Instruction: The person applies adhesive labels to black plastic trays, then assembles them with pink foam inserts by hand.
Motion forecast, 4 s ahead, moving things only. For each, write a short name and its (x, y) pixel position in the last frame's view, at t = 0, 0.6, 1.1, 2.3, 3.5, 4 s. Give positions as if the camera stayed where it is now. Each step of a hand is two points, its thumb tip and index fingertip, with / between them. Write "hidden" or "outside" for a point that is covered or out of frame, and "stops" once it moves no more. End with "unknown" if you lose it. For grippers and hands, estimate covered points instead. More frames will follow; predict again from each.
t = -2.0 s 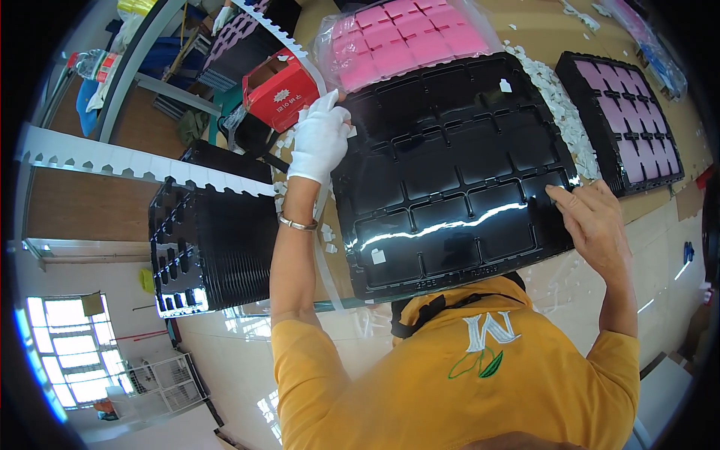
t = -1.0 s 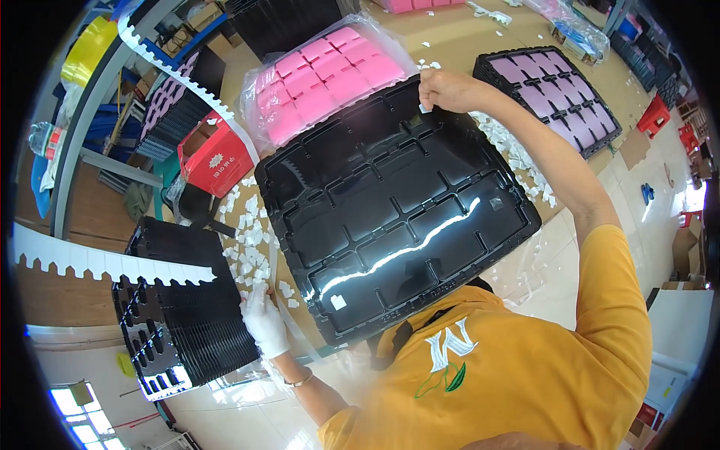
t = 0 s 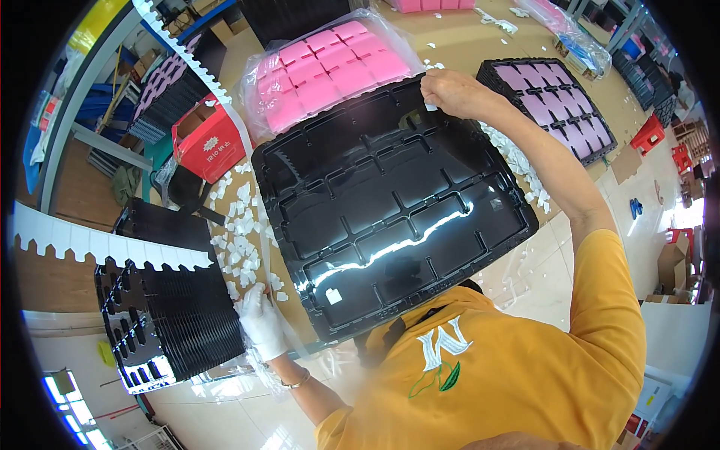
left hand: (261, 297)/(261, 287) (278, 315)/(268, 310) (331, 294)/(323, 290) (243, 312)/(235, 296) (270, 114)/(261, 111) (326, 95)/(291, 56)
right hand: (431, 98)/(433, 97) (518, 131)/(515, 123) (513, 142)/(502, 120) (506, 115)/(494, 96) (393, 49)/(398, 53) outside

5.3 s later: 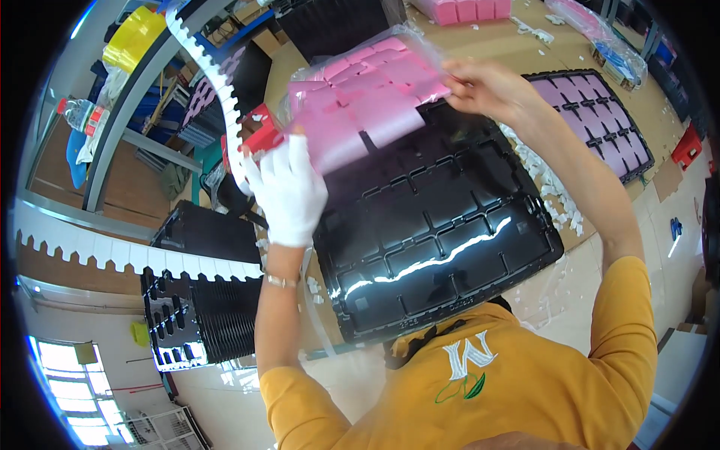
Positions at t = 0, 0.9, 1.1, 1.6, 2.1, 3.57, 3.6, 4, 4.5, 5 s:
pink foam insert sheet: (366, 107) (413, 190) (408, 195) (416, 201) (418, 215) (434, 213) (434, 213) (426, 205) stops
left hand: (300, 159)/(299, 130) (354, 298)/(326, 253) (352, 305)/(326, 263) (346, 307)/(334, 274) (355, 313)/(335, 281) (341, 298)/(324, 278) (341, 298)/(324, 278) (382, 332)/(356, 289) (397, 343)/(362, 305) (373, 303)/(336, 262)
right hand: (451, 67)/(441, 69) (542, 198)/(533, 193) (537, 193)/(527, 188) (542, 203)/(533, 199) (552, 207)/(543, 208) (551, 212)/(551, 209) (552, 211)/(553, 209) (545, 246)/(527, 228) (540, 258)/(525, 240) (538, 172)/(527, 139)

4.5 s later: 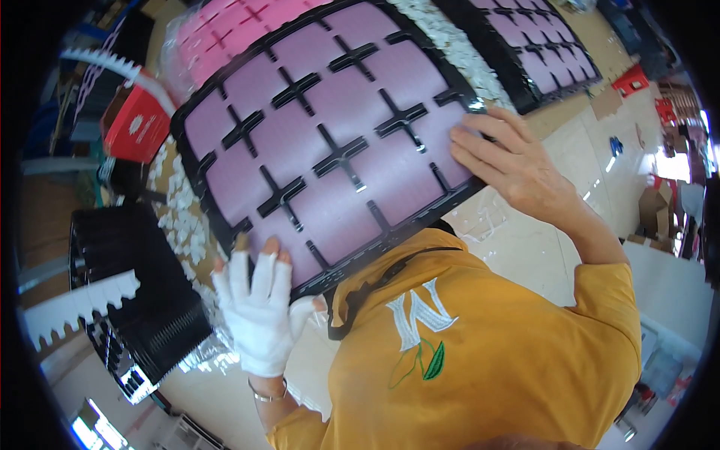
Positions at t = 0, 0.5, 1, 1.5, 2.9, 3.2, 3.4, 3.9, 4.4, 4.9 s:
black plastic tray: (332, 133) (332, 133) (332, 133) (332, 133) (500, 14) (530, 33) (537, 33) (531, 27) stops
pink foam insert sheet: (328, 129) (329, 124) (329, 124) (329, 124) (503, 13) (533, 31) (539, 31) (534, 27) stops
strip of white adhesive labels: (112, 64) (112, 64) (112, 64) (112, 64) (112, 64) (112, 64) (112, 64) (112, 64) (112, 64) (99, 77)
left hand: (328, 300)/(276, 262) (280, 265)/(226, 220) (224, 150)/(205, 130) (220, 138)/(203, 126) (354, 17)/(337, 12) (472, 39)/(461, 34) (490, 49)/(473, 38) (505, 63)/(492, 54) (146, 90)/(121, 80) (150, 126)/(137, 115)
right hand: (487, 171)/(466, 150) (478, 69)/(462, 29) (359, 51)/(357, 24) (349, 52)/(358, 26) (576, 52)/(571, 51) (583, 62)/(582, 60) (585, 60)/(584, 58) (597, 67)/(599, 59) outside (170, 83)/(178, 85)

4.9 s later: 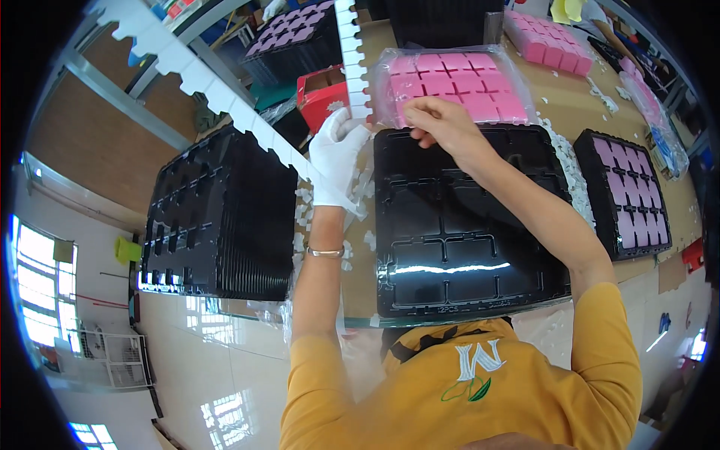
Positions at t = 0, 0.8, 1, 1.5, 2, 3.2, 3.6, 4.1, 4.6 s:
strip of white adhesive labels: (352, 56) (361, 64) (352, 70) (342, 74) (348, 61) (339, 74) (336, 57) (328, 37) (341, 25)
small white adhesive label: hidden (369, 112) (401, 149) (405, 159) stops
small white adhesive label: hidden hidden hidden hidden (356, 99) (409, 269) stops
small white adhesive label: hidden hidden hidden hidden hidden hidden (336, 95) (523, 142) (533, 153)
left hand: (366, 126)/(355, 110) (367, 120)/(351, 104) (358, 120)/(357, 114) (349, 116)/(352, 104) (360, 115)/(367, 109) (342, 107)/(356, 112) (345, 105)/(352, 103) (321, 103)/(327, 98) (324, 99)/(330, 99)
right hand: (408, 113)/(404, 116) (379, 104)/(384, 121) (401, 136)/(409, 138) (405, 155)/(407, 149) (364, 96)/(370, 102) (382, 152)/(386, 148) (346, 82)/(351, 95) (519, 131)/(527, 132) (528, 145)/(530, 143)

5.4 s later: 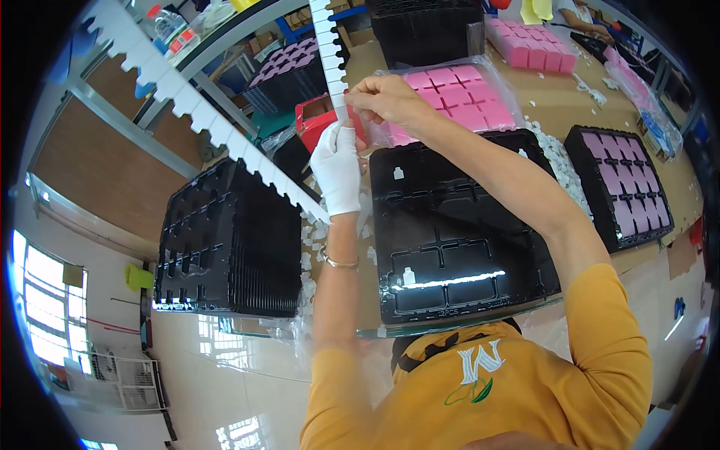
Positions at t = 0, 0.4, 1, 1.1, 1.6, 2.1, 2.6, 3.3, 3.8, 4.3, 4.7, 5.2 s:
strip of white adhesive labels: (331, 56) (326, 64) (408, 99) stops
small white adhesive label: (339, 100) (360, 90) (553, 252) (549, 253) (547, 252) (549, 252) stops
left hand: (347, 126)/(353, 125) (335, 125)/(332, 118) (320, 227)/(307, 208) (324, 242)/(311, 223) (413, 323)/(392, 280) (414, 313)/(398, 280) (384, 284)/(385, 273) (397, 283)/(397, 276) (391, 282)/(394, 276) (383, 279)/(388, 272) stops
right hand: (343, 100)/(351, 105) (367, 90)/(378, 101) (560, 244)/(564, 242) (556, 244)/(560, 241) (565, 273)/(557, 255) (571, 262)/(559, 247) (562, 251)/(563, 241) (562, 255)/(565, 249) (565, 244)/(567, 236) (559, 264)/(560, 253) (556, 262)/(557, 251) (557, 251)/(558, 247)

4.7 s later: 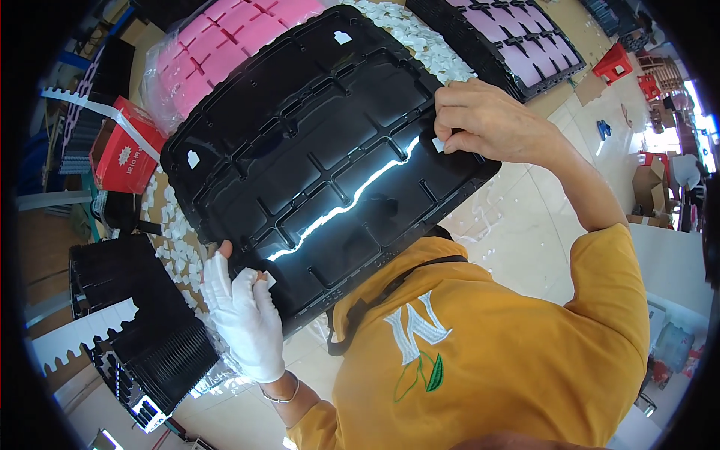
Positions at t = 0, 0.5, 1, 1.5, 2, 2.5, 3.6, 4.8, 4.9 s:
small white adhesive label: (439, 144) (441, 144) (447, 145) (453, 146) (455, 146) (458, 133) (462, 135) (449, 140) (449, 140)
right hand: (451, 148)/(446, 135) (446, 135)/(446, 130) (507, 163)/(514, 158) (450, 135)/(451, 126) (454, 131)/(459, 129) (461, 110)/(461, 103) (462, 122)/(464, 117) (462, 122)/(455, 115) (459, 125)/(453, 118)

